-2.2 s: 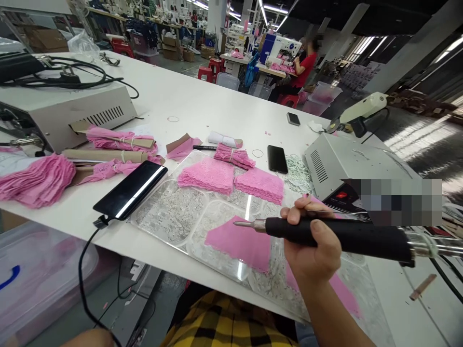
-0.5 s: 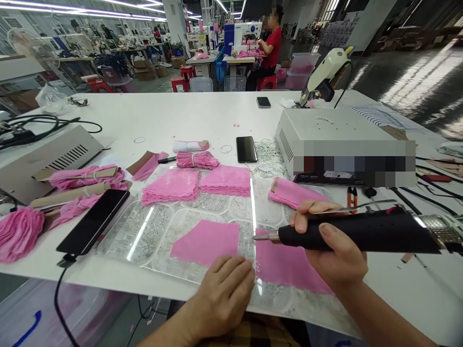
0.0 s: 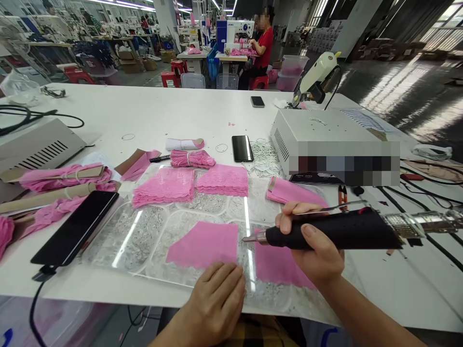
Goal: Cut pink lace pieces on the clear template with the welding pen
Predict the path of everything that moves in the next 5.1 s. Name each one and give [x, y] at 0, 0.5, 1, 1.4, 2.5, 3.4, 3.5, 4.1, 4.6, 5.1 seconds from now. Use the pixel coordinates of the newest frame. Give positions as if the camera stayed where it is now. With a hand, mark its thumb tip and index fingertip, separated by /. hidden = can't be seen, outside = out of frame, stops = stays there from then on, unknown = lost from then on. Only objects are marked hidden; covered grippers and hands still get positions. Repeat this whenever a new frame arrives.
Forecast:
black welding pen: [336, 231] [327, 231] [316, 232] [313, 232] [313, 241] [374, 227] [372, 223] [359, 221] [352, 221] [350, 220]
left hand: [239, 292]/[249, 282] [238, 293]/[248, 282] [238, 296]/[247, 283] [238, 295]/[247, 282] [238, 293]/[247, 282] [254, 274]/[267, 263] [258, 265]/[270, 255] [265, 260]/[272, 248] stops
right hand: [302, 225]/[297, 215] [301, 223]/[295, 213] [290, 225]/[285, 215] [288, 225]/[283, 217] [287, 236]/[282, 231] [343, 218]/[337, 210] [340, 215]/[333, 206] [332, 215]/[326, 204] [324, 216]/[318, 205] [321, 214]/[316, 204]

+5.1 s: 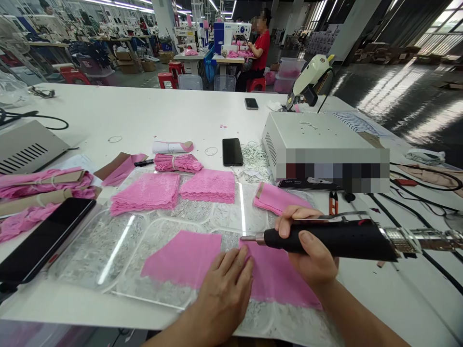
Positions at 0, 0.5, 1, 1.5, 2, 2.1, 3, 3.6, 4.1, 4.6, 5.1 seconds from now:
black welding pen: [330, 238] [330, 239] [402, 244] [445, 283] [440, 282] [433, 279] outside outside outside outside outside
left hand: [244, 276]/[255, 262] [244, 275]/[256, 261] [247, 274]/[258, 263] [285, 292]/[290, 273] [285, 293]/[291, 274] [285, 293]/[291, 274] outside/[331, 318] outside/[330, 321] outside/[330, 325] outside/[304, 320] [280, 330]/[291, 309]
right hand: [301, 230]/[296, 219] [300, 232]/[297, 223] [358, 230]/[353, 218] [401, 262]/[390, 249] [396, 261]/[387, 248] [391, 259]/[384, 247] outside outside outside outside outside

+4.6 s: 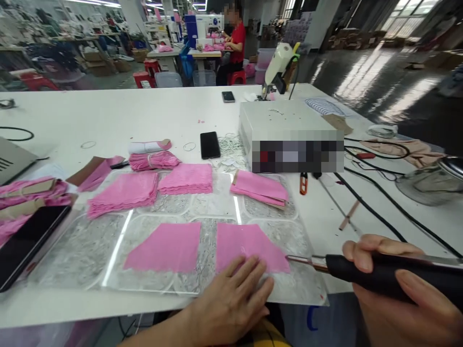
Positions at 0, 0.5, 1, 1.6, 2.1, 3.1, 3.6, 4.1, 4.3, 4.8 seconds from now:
black welding pen: [405, 279] [453, 290] [440, 285] [437, 284] [423, 276] [399, 263] [373, 249] [367, 247] [356, 242] [321, 229]
left hand: [267, 310]/[271, 282] [248, 293]/[257, 275] [219, 288]/[230, 272] [214, 285]/[229, 271] [214, 287]/[226, 273] [213, 288]/[225, 272] [212, 288]/[225, 273] [214, 290]/[224, 273] stops
right hand: [393, 268]/[386, 254] [405, 272]/[390, 251] [397, 266]/[382, 248] [391, 265]/[380, 255] [384, 260]/[372, 246] [363, 249]/[352, 237] [342, 237]/[338, 225] [336, 234]/[332, 228] [326, 229]/[321, 218] [295, 218]/[291, 212]

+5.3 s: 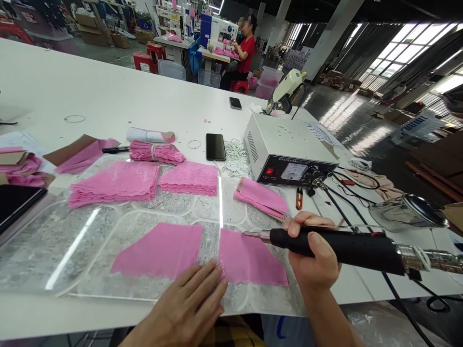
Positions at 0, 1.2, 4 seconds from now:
black welding pen: [337, 247] [304, 251] [358, 308]
pink lace piece: [163, 250] [163, 250] [177, 256]
pink lace piece: [250, 258] [250, 258] [183, 252]
left hand: [218, 303]/[230, 284] [221, 312]/[226, 290] [146, 249]/[150, 251]
right hand: [310, 234]/[308, 227] [281, 237]/[279, 230] [260, 287]/[255, 281]

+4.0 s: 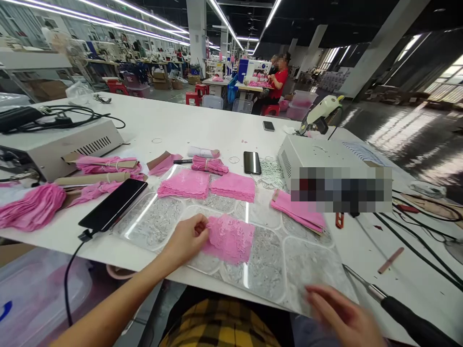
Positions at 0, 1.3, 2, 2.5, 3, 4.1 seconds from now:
pink lace piece: [226, 240] [212, 213] hidden hidden hidden hidden
pink lace piece: [230, 238] [213, 213] hidden hidden hidden hidden
pink lace piece: hidden hidden hidden [228, 183] [228, 181] [209, 230]
left hand: [206, 229]/[208, 232] [190, 192]/[188, 199] [197, 186]/[199, 186] [221, 185]/[222, 180] [220, 177]/[220, 179] [218, 189]/[218, 184]
right hand: [298, 283]/[293, 281] [231, 205]/[234, 213] [235, 187]/[231, 185] [239, 191]/[235, 190] [246, 185]/[240, 185] [232, 191]/[228, 193]

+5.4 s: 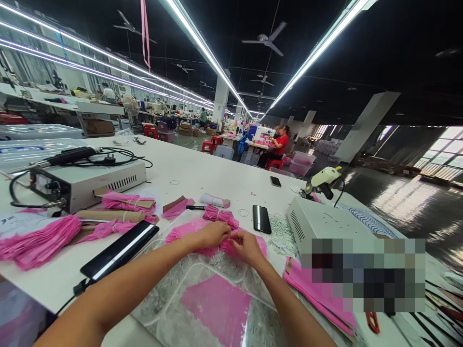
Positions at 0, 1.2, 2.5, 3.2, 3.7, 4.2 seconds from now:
pink lace piece: hidden [237, 243] outside [335, 346] [336, 327] outside
left hand: [232, 240]/[232, 234] [233, 247]/[233, 239] outside outside/[311, 346] [292, 299]/[298, 309] outside
right hand: [228, 238]/[230, 239] [238, 232]/[237, 230] outside outside outside outside

